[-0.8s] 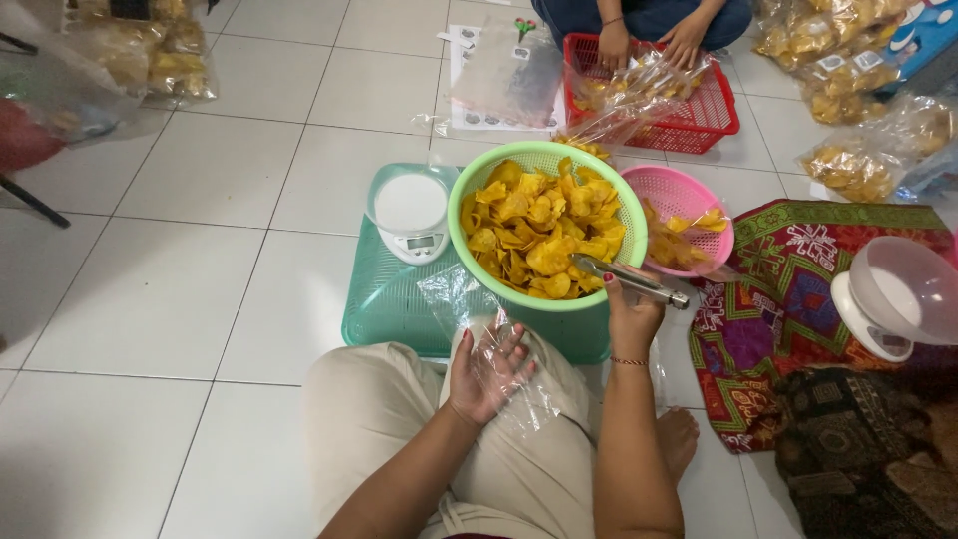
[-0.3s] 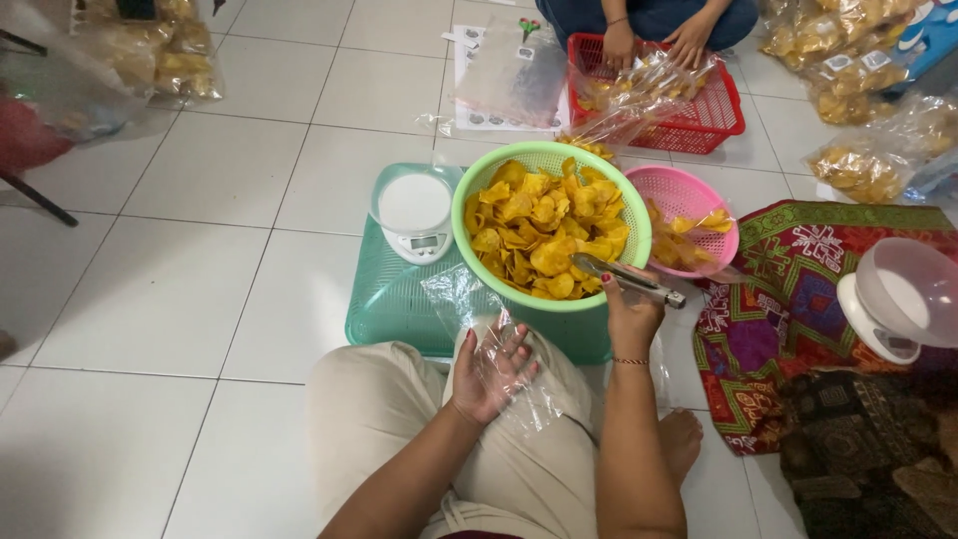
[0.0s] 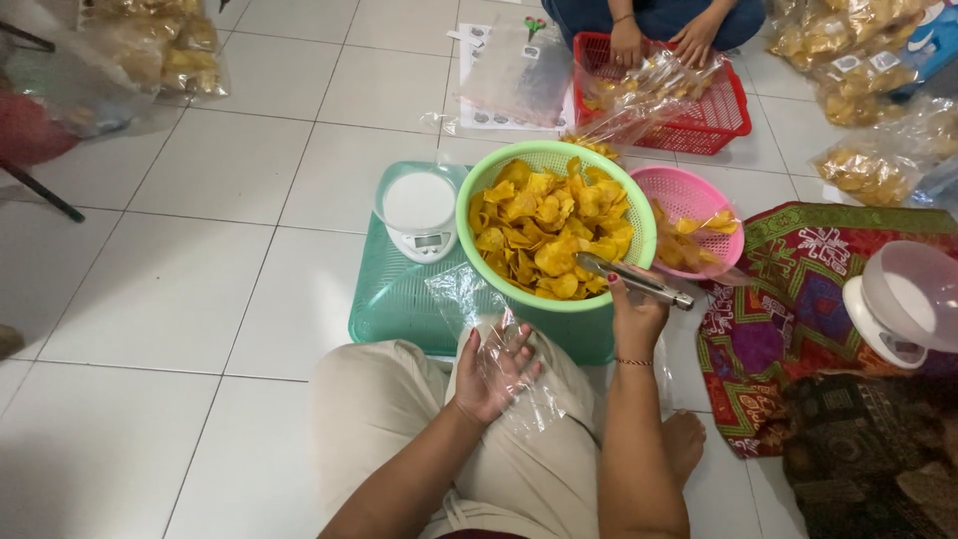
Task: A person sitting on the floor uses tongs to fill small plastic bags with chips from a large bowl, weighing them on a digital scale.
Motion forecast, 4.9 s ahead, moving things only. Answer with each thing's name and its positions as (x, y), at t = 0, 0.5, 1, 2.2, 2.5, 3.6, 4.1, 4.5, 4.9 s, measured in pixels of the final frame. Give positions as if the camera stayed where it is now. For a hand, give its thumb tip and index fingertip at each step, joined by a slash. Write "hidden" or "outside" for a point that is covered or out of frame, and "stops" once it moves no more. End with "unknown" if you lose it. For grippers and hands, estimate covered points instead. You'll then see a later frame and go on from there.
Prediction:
metal tongs: (635, 280) (632, 281) (625, 281) (618, 281) stops
right hand: (610, 273)/(631, 267) (603, 275)/(623, 270) (598, 275)/(617, 269) (587, 278)/(609, 270) (586, 278)/(608, 270) stops

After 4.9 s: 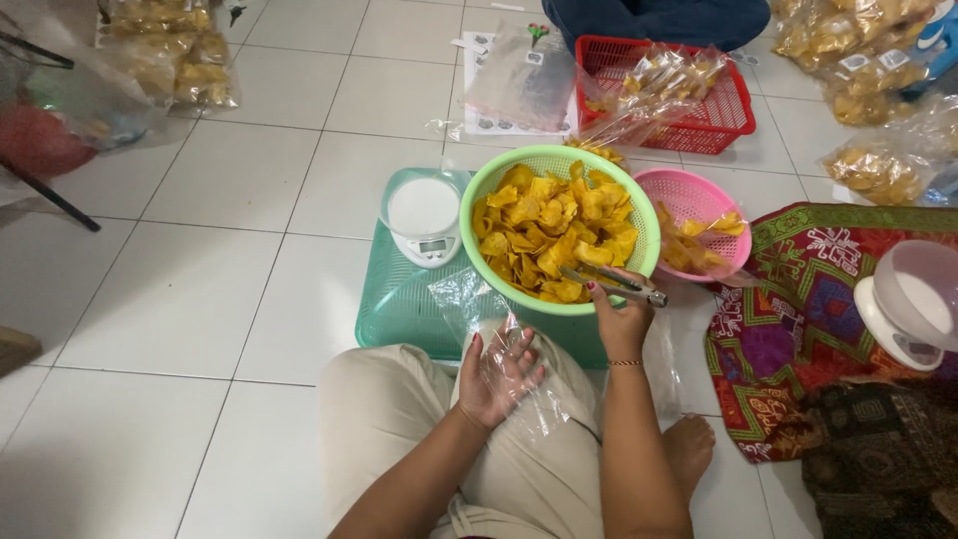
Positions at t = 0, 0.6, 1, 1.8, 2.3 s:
metal tongs: (617, 283) (634, 283) (632, 282) (648, 284) (647, 281)
right hand: (582, 282)/(605, 275) (606, 275)/(630, 269) (601, 276)/(627, 267) (621, 276)/(645, 273) (610, 277)/(640, 259)

